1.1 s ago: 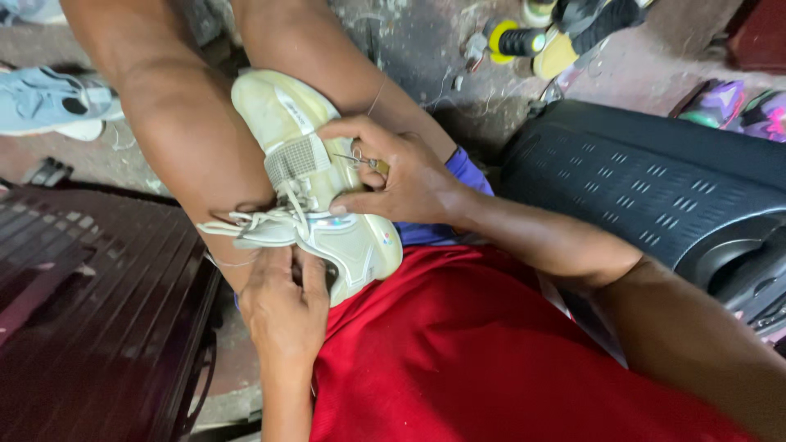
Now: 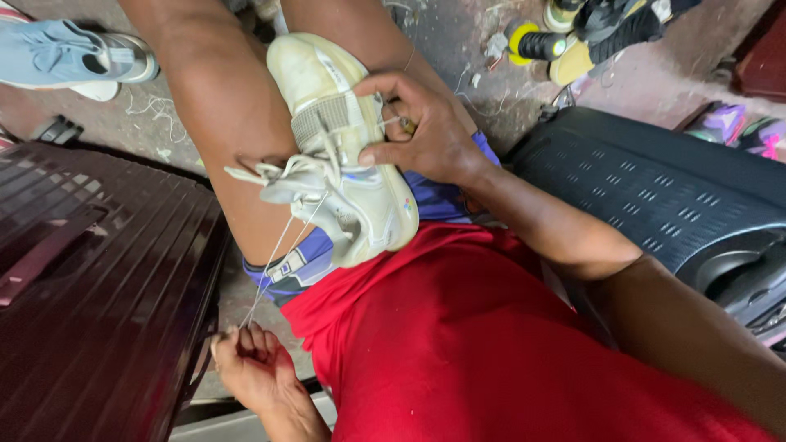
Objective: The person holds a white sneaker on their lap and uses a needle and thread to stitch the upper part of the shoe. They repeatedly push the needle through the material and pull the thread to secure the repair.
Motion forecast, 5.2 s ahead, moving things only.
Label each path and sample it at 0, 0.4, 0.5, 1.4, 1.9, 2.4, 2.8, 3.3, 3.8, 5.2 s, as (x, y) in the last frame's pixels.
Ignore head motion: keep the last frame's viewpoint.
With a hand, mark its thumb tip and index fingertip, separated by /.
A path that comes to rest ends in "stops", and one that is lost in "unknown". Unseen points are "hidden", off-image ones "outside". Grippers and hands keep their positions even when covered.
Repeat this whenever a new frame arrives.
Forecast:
white sneaker: (339, 150) (336, 143) (340, 150) (335, 150) (334, 148) (340, 147) (339, 139) (335, 140) (337, 164) (322, 143)
stitching awl needle: (400, 123) (396, 116) (401, 130) (441, 110) (412, 103) (381, 96) hidden hidden hidden (372, 134)
white sewing thread: (273, 270) (297, 241) (302, 236) (385, 137) (372, 67) (386, 50) (386, 43) (272, 221) (397, 140) (374, 80)
left hand: (236, 321)/(236, 340) (313, 222)/(301, 197) (327, 211)/(315, 195) (327, 210)/(321, 186) (333, 211)/(334, 223) (334, 206)/(330, 226) (342, 202)/(334, 224) (374, 193)/(360, 180) (360, 238)/(353, 204) (366, 207)/(362, 196)
right hand: (364, 166)/(357, 100) (360, 159)/(351, 90) (364, 163)/(350, 85) (403, 122)/(413, 117) (327, 117)/(352, 123) (336, 94)/(358, 109) (323, 75)/(346, 83) (351, 66)/(355, 79) (473, 105)/(459, 91) (393, 134)/(380, 130)

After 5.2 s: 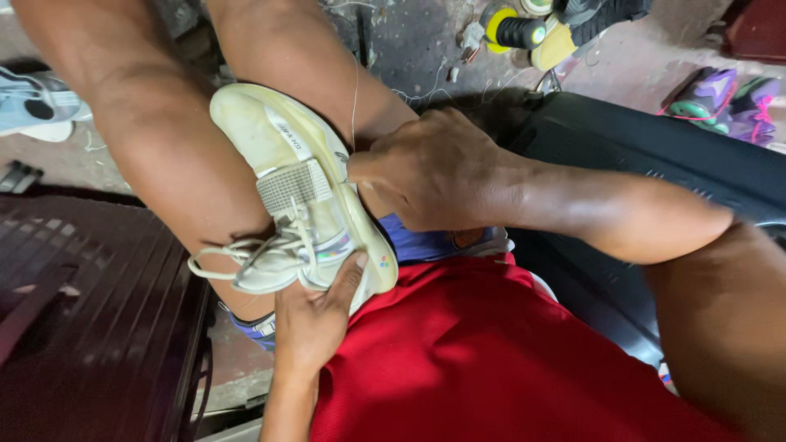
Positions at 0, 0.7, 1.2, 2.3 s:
white sneaker: (305, 196) (303, 189) (309, 190) (319, 187)
stitching awl needle: (359, 183) (351, 174) hidden (390, 147)
white sewing thread: (355, 110) (360, 103) (356, 93) (264, 278)
left hand: (360, 257)/(354, 241) (363, 254)/(360, 239) (361, 247)/(353, 232) (294, 313)/(255, 295)
right hand: (381, 182)/(367, 177) (366, 169)/(362, 163) (356, 178)/(359, 156) (381, 165)/(388, 164)

